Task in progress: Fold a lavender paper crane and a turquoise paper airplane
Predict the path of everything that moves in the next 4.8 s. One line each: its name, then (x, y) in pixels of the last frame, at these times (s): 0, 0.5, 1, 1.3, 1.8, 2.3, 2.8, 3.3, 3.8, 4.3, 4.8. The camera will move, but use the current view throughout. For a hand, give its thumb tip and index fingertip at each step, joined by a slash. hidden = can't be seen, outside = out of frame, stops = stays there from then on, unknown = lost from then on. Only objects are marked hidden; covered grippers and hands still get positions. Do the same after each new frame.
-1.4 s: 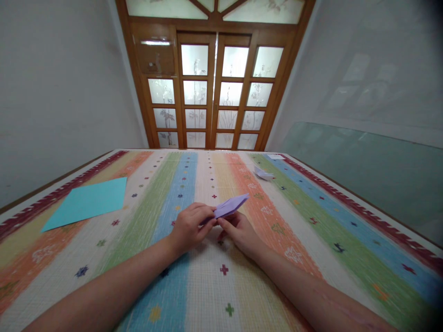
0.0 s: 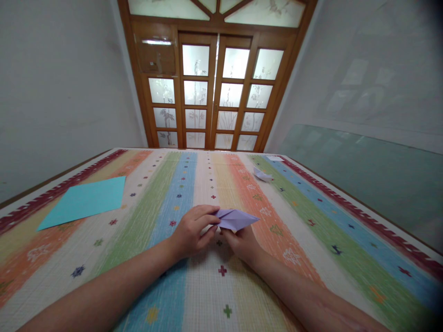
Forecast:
partly folded lavender paper crane: (232, 219) (233, 218) (231, 217) (230, 216) (226, 217) (225, 220) (224, 213) (224, 213) (224, 212) (216, 212) (216, 217)
left hand: (215, 227)/(221, 223) (216, 226)/(223, 221) (216, 225)/(223, 221) (215, 225)/(221, 221) (213, 221)/(218, 212) (214, 220)/(212, 221) (214, 221)/(219, 218) (219, 227)/(220, 220) (217, 224)/(221, 220) (213, 212)/(217, 218) (215, 213)/(216, 202)
right hand: (221, 226)/(215, 220) (222, 224)/(217, 223) (220, 225)/(217, 224) (219, 225)/(215, 223) (218, 229)/(215, 230) (219, 230)/(215, 229) (221, 225)/(217, 220) (221, 222)/(219, 217) (220, 223)/(218, 216) (218, 221)/(231, 223) (218, 222)/(218, 222)

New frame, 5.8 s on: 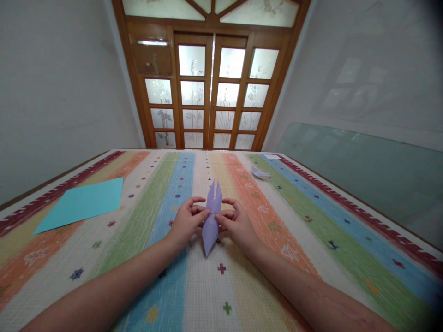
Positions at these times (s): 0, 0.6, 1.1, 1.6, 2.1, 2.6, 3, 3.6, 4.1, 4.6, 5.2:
partly folded lavender paper crane: (212, 218) (212, 220) (213, 223) (212, 227) (213, 225) (219, 216) (219, 219) (215, 227) (218, 231) (219, 234) (222, 235)
left hand: (212, 210)/(206, 201) (212, 210)/(206, 205) (214, 212)/(209, 203) (214, 213)/(213, 217) (212, 213)/(207, 209) (216, 215)/(209, 219) (217, 219)/(206, 215) (212, 211)/(208, 213) (214, 212)/(211, 211) (212, 207)/(209, 210) (213, 209)/(204, 205)
right hand: (216, 215)/(221, 204) (214, 215)/(214, 217) (213, 215)/(210, 218) (212, 217)/(210, 221) (215, 214)/(212, 219) (224, 205)/(220, 213) (223, 207)/(218, 215) (213, 219)/(216, 229) (212, 218)/(209, 228) (209, 220)/(208, 226) (212, 217)/(209, 218)

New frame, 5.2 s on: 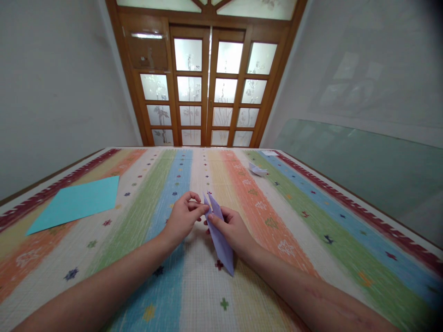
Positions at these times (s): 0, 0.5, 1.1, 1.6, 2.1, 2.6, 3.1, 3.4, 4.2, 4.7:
partly folded lavender paper crane: (219, 232) (219, 233) (220, 235) (220, 236) (221, 239) stops
left hand: (210, 206)/(201, 202) (212, 209)/(210, 217) (211, 205)/(210, 215) (209, 203)/(209, 213) (211, 206)/(213, 216) (208, 203)/(204, 201) (209, 204)/(206, 206) (208, 203)/(202, 202) (203, 195)/(202, 197) (207, 205)/(209, 207)
right hand: (209, 215)/(206, 216) (207, 216)/(205, 219) (206, 218)/(205, 220) (205, 219)/(205, 221) (207, 215)/(210, 223) (207, 215)/(209, 220) (208, 217)/(213, 225) (208, 219)/(214, 226) (208, 215)/(211, 221) (209, 217)/(206, 220)

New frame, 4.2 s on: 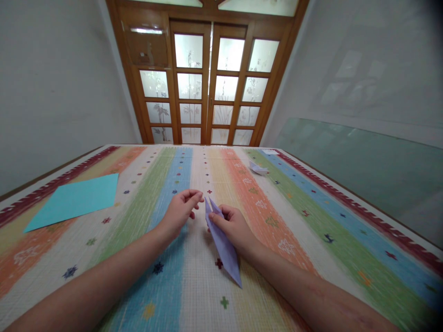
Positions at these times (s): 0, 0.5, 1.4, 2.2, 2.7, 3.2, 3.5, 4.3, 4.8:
partly folded lavender paper crane: (222, 240) (220, 240) (220, 244) (224, 244) (224, 244) (225, 244) (224, 243) (215, 223) (210, 232)
left hand: (203, 193)/(203, 195) (208, 203)/(209, 205) (207, 203)/(206, 207) (213, 207)/(210, 215) (212, 207)/(210, 213) (208, 201)/(207, 207) (200, 193)/(200, 199) (209, 203)/(207, 206) (215, 214)/(211, 208)
right hand: (208, 213)/(211, 220) (210, 216)/(206, 218) (208, 220)/(207, 223) (208, 214)/(213, 223) (208, 213)/(212, 221) (208, 215)/(213, 223) (209, 213)/(212, 221) (218, 204)/(212, 207) (209, 214)/(208, 207)

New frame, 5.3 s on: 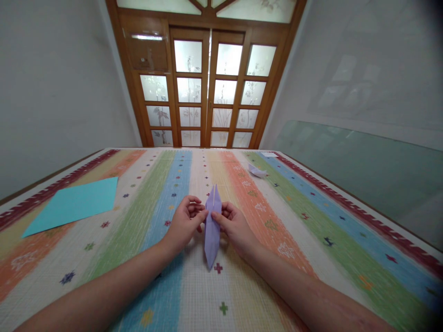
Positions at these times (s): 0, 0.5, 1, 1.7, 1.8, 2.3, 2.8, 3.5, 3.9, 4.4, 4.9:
partly folded lavender paper crane: (213, 226) (211, 234) (213, 240) (218, 246) (218, 249) (213, 240) (212, 220) (215, 220) (206, 220) (209, 218) (209, 217)
left hand: (209, 210)/(200, 203) (206, 209)/(204, 205) (207, 207)/(203, 209) (199, 201)/(196, 205) (192, 193)/(190, 196) (206, 209)/(200, 216) (207, 213)/(201, 208) (208, 219)/(211, 213) (204, 209)/(206, 212) (204, 212)/(206, 210) (205, 214)/(207, 214)
right hand: (212, 212)/(215, 211) (206, 221)/(206, 219) (205, 220)/(205, 226) (204, 228)/(206, 234) (203, 230)/(204, 236) (204, 224)/(205, 230) (214, 210)/(210, 218) (216, 212)/(211, 215) (214, 213)/(209, 212) (216, 219)/(214, 209) (213, 215)/(215, 217)

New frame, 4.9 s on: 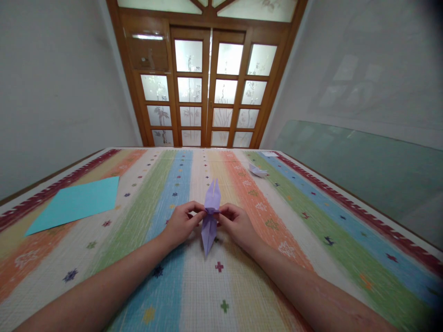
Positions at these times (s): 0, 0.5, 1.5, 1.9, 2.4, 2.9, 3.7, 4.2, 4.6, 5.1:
left hand: (206, 213)/(208, 213) (208, 212)/(207, 215) (208, 211)/(205, 204) (206, 207)/(204, 213) (210, 213)/(208, 217) (209, 210)/(205, 215) (208, 211)/(200, 206) (207, 208)/(208, 210) (206, 207)/(200, 203) (207, 208)/(202, 205)
right hand: (214, 214)/(216, 216) (213, 212)/(220, 217) (209, 214)/(210, 216) (207, 219)/(207, 217) (209, 216)/(207, 218) (212, 211)/(211, 219) (214, 210)/(210, 212) (213, 212)/(207, 213) (210, 216)/(211, 201) (213, 214)/(220, 194)

